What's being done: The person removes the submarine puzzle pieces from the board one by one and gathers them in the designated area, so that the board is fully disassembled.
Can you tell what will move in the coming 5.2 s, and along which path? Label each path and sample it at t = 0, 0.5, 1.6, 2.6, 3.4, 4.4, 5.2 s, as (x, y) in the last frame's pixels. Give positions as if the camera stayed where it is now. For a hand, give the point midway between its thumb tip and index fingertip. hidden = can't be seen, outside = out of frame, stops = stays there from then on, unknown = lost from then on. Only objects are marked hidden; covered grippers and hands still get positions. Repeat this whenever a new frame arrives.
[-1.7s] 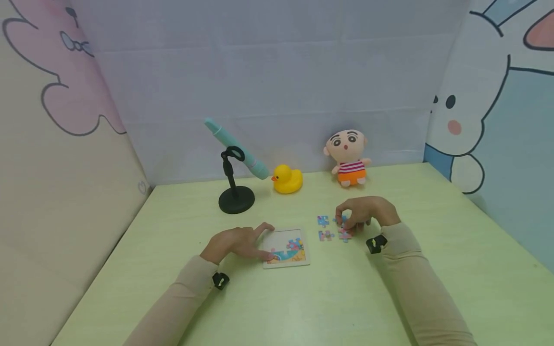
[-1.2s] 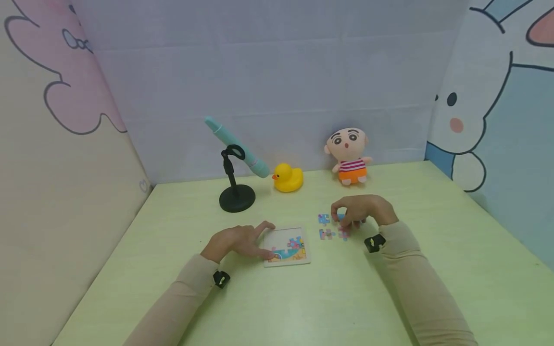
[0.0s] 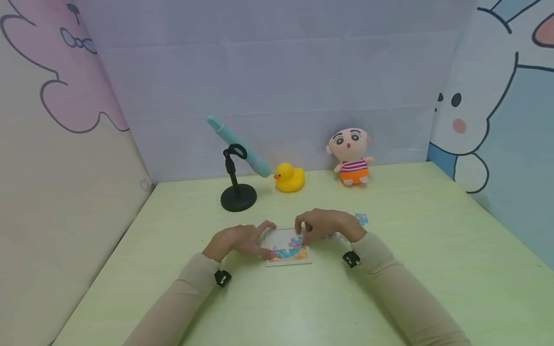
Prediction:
pink and blue puzzle piece: (297, 242) (295, 243) (320, 230) (344, 226) (356, 230) (365, 232) (367, 232)
right hand: (300, 239) (292, 243) (315, 225) (340, 221) (353, 226) (360, 230) (361, 228)

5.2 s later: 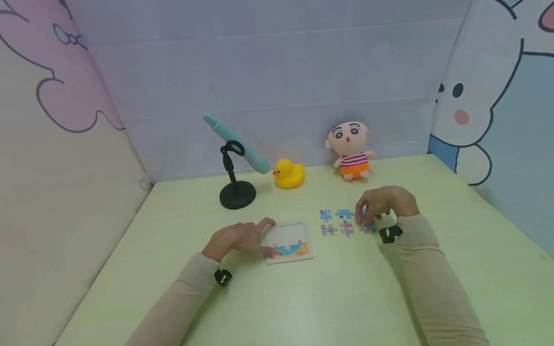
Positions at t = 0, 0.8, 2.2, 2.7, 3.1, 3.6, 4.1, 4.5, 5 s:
blue and orange corner puzzle piece: (277, 253) (277, 253) (277, 253) (277, 253) (276, 254) (276, 254) (277, 252) (279, 252) (293, 248)
right hand: (361, 224) (340, 214) (304, 230) (286, 249) (278, 257) (278, 255) (274, 245) (276, 243) (291, 239)

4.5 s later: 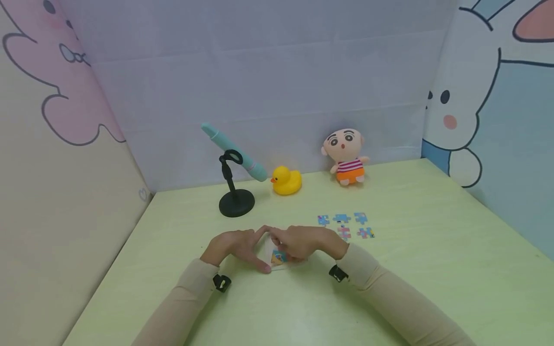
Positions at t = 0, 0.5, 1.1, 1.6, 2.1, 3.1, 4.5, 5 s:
blue and orange corner puzzle piece: (279, 257) (292, 251) (323, 249) (328, 252) stops
right hand: (275, 247) (290, 242) (321, 242) (328, 245) (327, 242) (296, 256) (285, 255) (290, 251)

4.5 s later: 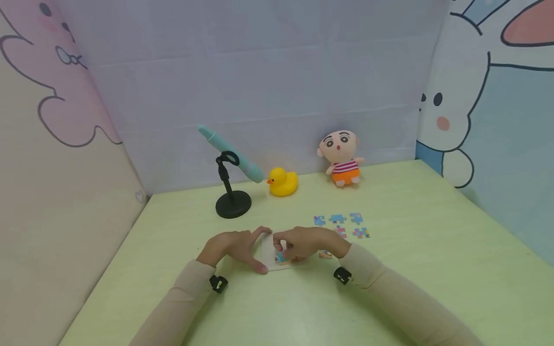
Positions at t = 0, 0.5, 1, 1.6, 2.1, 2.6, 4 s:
blue edge puzzle piece: (282, 257) (289, 255) (317, 251) (341, 249) stops
right hand: (282, 255) (287, 251) (315, 246) (339, 244) (344, 244) (342, 244) (307, 240)

